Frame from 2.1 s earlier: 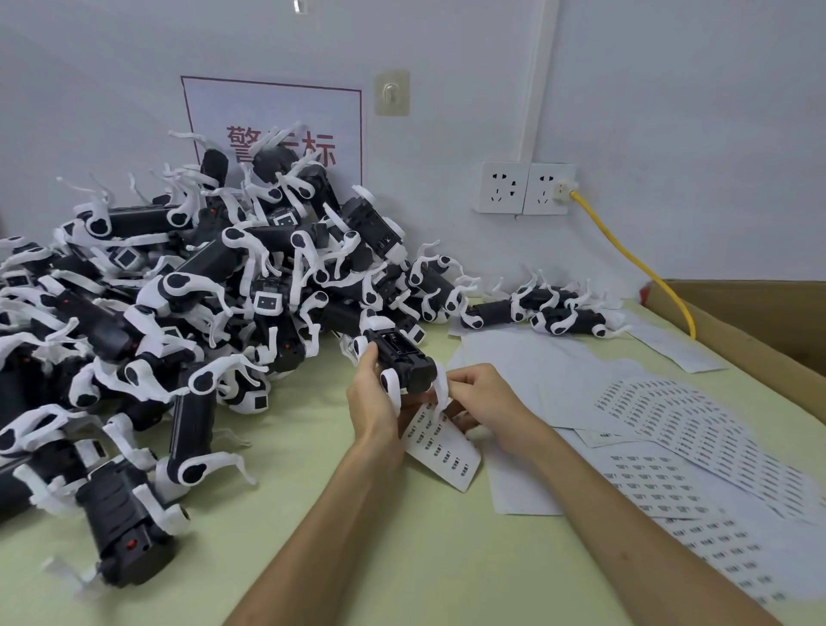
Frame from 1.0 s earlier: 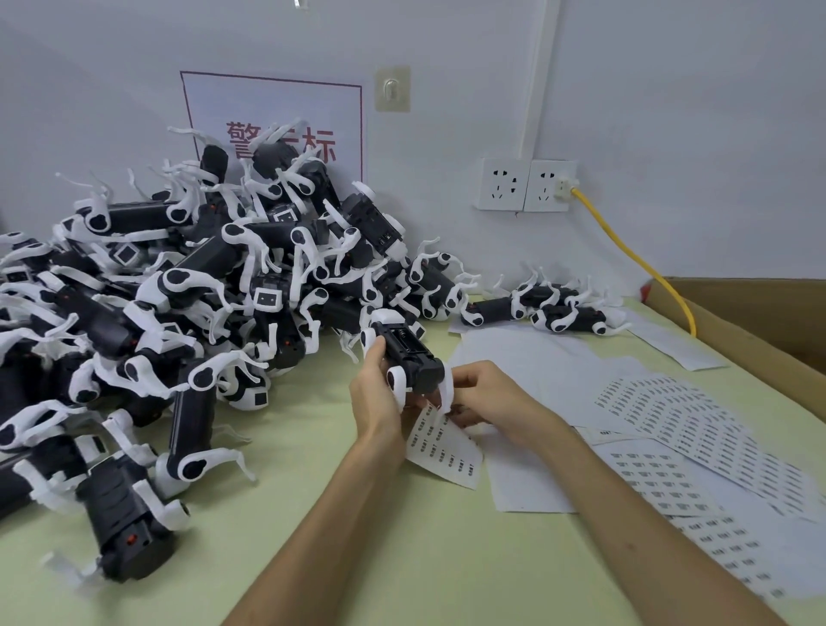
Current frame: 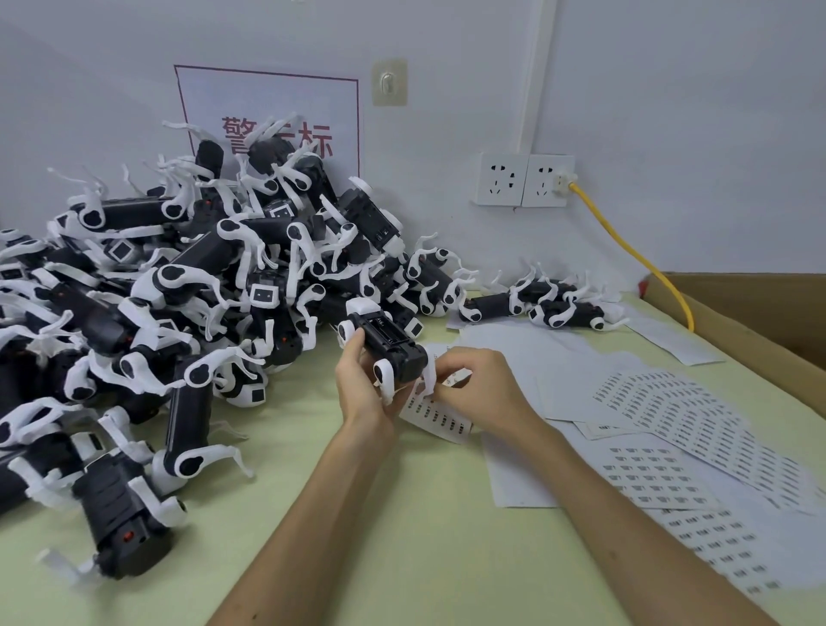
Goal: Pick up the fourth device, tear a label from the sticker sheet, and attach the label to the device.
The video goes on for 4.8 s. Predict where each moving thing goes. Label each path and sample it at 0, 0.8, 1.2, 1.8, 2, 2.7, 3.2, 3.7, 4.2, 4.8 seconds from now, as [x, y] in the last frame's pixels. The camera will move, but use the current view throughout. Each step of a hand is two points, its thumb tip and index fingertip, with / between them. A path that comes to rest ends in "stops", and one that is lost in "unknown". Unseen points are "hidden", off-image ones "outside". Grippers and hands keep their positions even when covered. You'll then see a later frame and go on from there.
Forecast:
black and white robot dog toy: [391, 345] [392, 354] [390, 352] [387, 346] [377, 334] [376, 326] [378, 323] [395, 326] [407, 323] [379, 313]
small white sticker sheet: [436, 404] [426, 423] [428, 426] [430, 409] [421, 402] stops
left hand: [369, 328]/[400, 338] [374, 337]/[405, 355] [372, 336]/[405, 353] [365, 331]/[396, 340] [353, 319]/[387, 325] [350, 315]/[396, 318] [354, 312]/[398, 317] [373, 310]/[413, 313] [386, 310]/[419, 313] [389, 318]/[393, 316]
right hand: [431, 387]/[423, 382] [418, 395]/[415, 394] [414, 394]/[414, 396] [438, 357]/[436, 368] [452, 337]/[450, 358] [424, 355]/[427, 364] [426, 350]/[423, 364] [430, 365]/[432, 369] [459, 336]/[459, 337] [462, 322]/[437, 300]

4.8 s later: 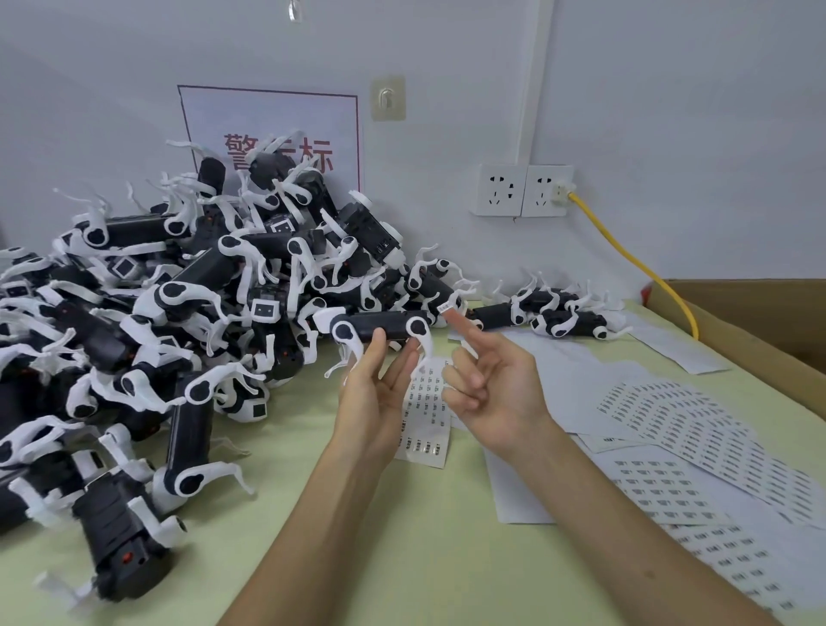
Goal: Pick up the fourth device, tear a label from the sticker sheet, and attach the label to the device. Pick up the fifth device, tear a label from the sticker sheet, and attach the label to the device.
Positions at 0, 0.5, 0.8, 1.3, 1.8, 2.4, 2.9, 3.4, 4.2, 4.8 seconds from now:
black and white robot dog toy: [379, 327] [384, 322] [385, 323] [381, 325] [382, 324] [374, 327] [365, 334] [365, 325] [400, 333] hidden
left hand: [389, 331]/[393, 329] [393, 327]/[400, 337] [401, 333]/[400, 346] [396, 332]/[390, 344] [401, 334]/[387, 338] [394, 333]/[374, 343] [377, 336]/[361, 355] [388, 327]/[378, 358] [391, 330]/[414, 347] [399, 356]/[413, 352]
right hand: [463, 335]/[437, 313] [418, 367]/[396, 334] [419, 365]/[397, 334] [414, 368]/[393, 336] [415, 369]/[392, 336] [415, 373]/[386, 341] [418, 367]/[378, 350] [432, 353]/[384, 358] [416, 349]/[414, 334] [718, 343]/[694, 337]

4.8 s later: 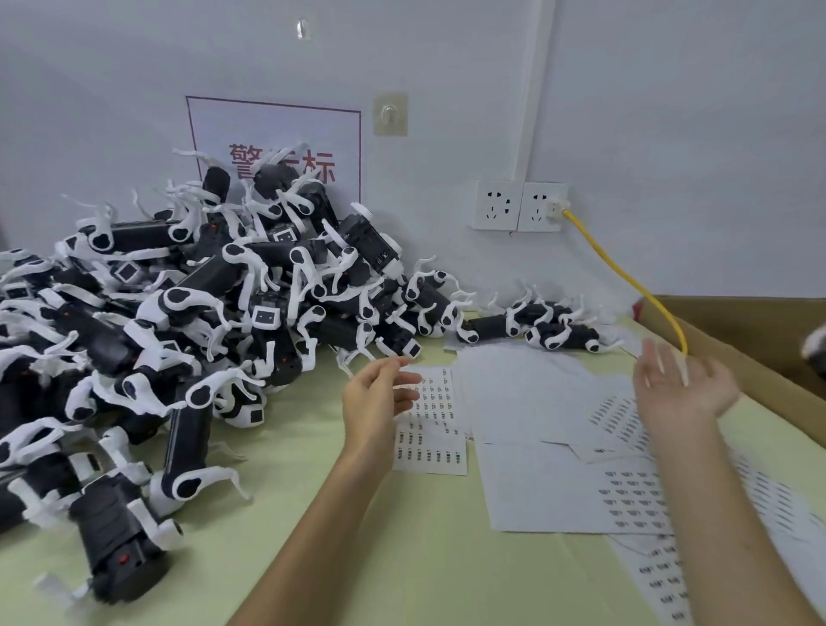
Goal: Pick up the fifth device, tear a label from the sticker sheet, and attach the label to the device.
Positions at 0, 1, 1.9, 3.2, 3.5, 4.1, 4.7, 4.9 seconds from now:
black and white robot dog toy: hidden hidden [382, 367] [452, 363] [461, 368] [367, 342] [396, 357] [395, 356]
left hand: [396, 364]/[410, 361] [312, 330]/[319, 335] [430, 396]/[437, 417] [445, 364]/[451, 370] [447, 370]/[459, 365] [349, 334]/[378, 334] [384, 337]/[408, 349] [382, 336]/[410, 350]
right hand: [705, 359]/[682, 352] [556, 342]/[545, 338] [414, 375]/[424, 328] [445, 343]/[453, 347] [461, 337]/[480, 365] [425, 407]/[419, 390] [422, 429]/[421, 414] [419, 419]/[418, 419]

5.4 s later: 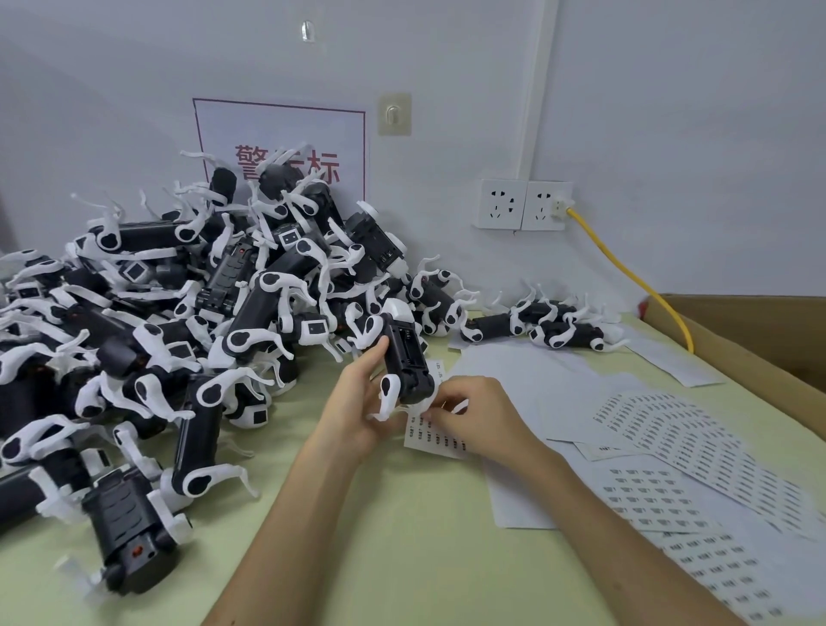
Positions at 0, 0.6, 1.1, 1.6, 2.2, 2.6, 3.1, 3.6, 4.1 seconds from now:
black and white robot dog toy: [405, 358] [416, 367] [414, 367] [420, 368] [417, 365] [415, 363] [413, 360] [408, 353] [384, 327]
small white sticker sheet: [434, 417] [433, 430] [440, 427] [443, 432] [442, 438] [441, 439] [440, 436] [437, 426] [430, 454]
left hand: [395, 339]/[421, 352] [408, 345]/[425, 362] [406, 347]/[426, 362] [411, 346]/[435, 360] [407, 341]/[442, 357] [402, 339]/[440, 351] [400, 335]/[436, 347] [394, 333]/[426, 346] [364, 315]/[404, 323]
right hand: [425, 410]/[419, 415] [417, 415]/[428, 421] [431, 406]/[433, 421] [437, 399]/[437, 420] [435, 416]/[430, 420] [435, 415]/[424, 421] [426, 410]/[424, 416] [436, 403]/[431, 410] [443, 373]/[440, 386]

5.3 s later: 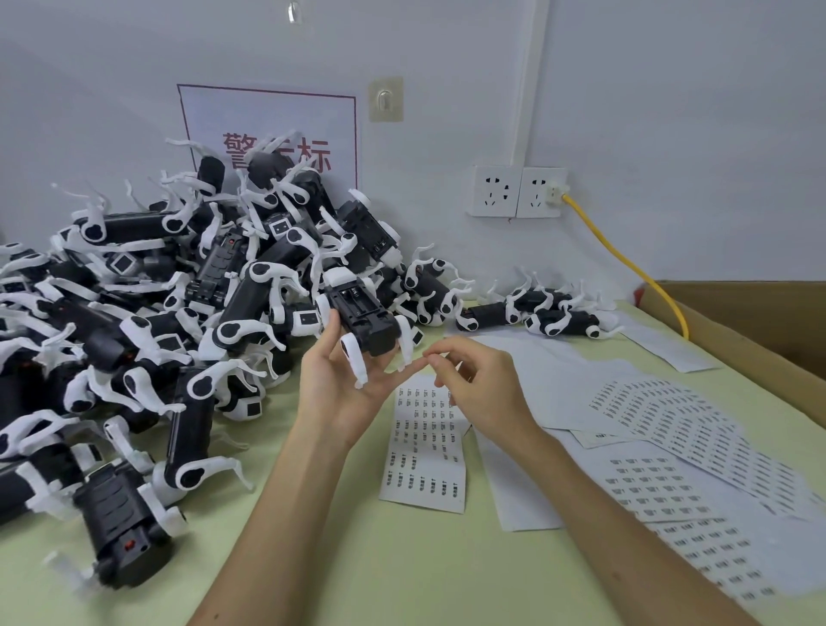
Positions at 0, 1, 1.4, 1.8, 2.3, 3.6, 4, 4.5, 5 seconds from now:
black and white robot dog toy: [361, 315] [446, 347] [440, 339] [390, 316] [378, 319] [383, 315] [380, 317] [377, 316] [372, 319]
left hand: [347, 306]/[384, 309] [427, 340]/[433, 325] [425, 329]/[447, 308] [389, 322]/[388, 326] [386, 324]/[391, 327] [404, 325]/[424, 329] [403, 326]/[412, 330] [399, 326]/[386, 335] [392, 329]/[385, 337]
right hand: [432, 355]/[424, 356] [453, 385]/[437, 381] [457, 382]/[440, 375] [470, 325]/[463, 321] [436, 346]/[405, 319] [419, 362]/[394, 330] [417, 359]/[395, 330] [413, 357]/[390, 329] [411, 360]/[385, 330]

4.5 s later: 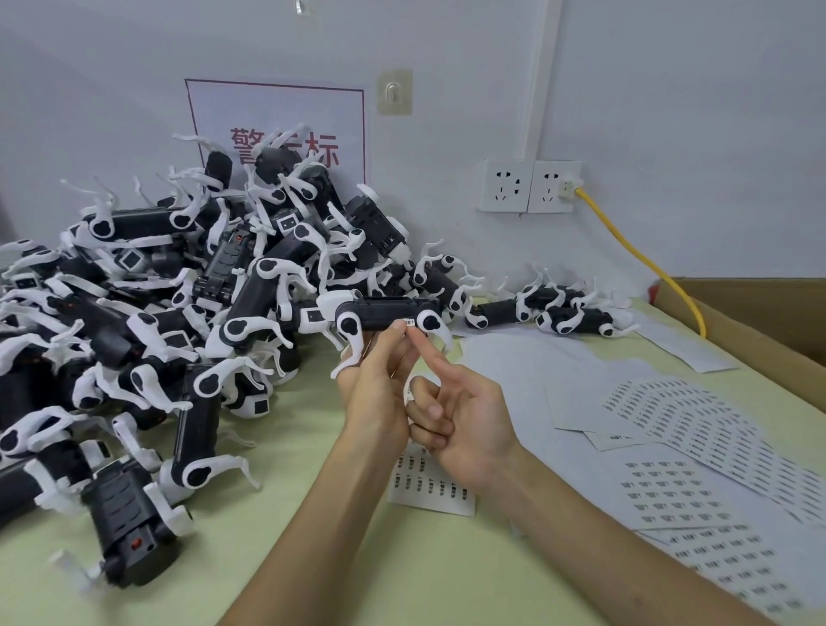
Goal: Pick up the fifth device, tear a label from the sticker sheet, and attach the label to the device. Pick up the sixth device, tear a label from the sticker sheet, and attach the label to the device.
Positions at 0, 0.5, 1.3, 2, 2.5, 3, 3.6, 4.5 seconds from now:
black and white robot dog toy: [386, 314] [381, 316] [362, 307] [396, 310] [406, 318] [686, 256] hidden hidden
left hand: [408, 324]/[394, 333] [401, 327]/[394, 334] [379, 315]/[361, 330] [412, 320]/[417, 325] [416, 328]/[422, 337] [434, 364]/[450, 362] [335, 314]/[364, 319] [401, 320]/[423, 325]
right hand: [423, 356]/[399, 326] [421, 359]/[393, 328] [448, 346]/[399, 338] [443, 332]/[444, 297] [433, 341]/[431, 315] [691, 306]/[657, 294] [601, 313]/[579, 306] [540, 317]/[520, 320]

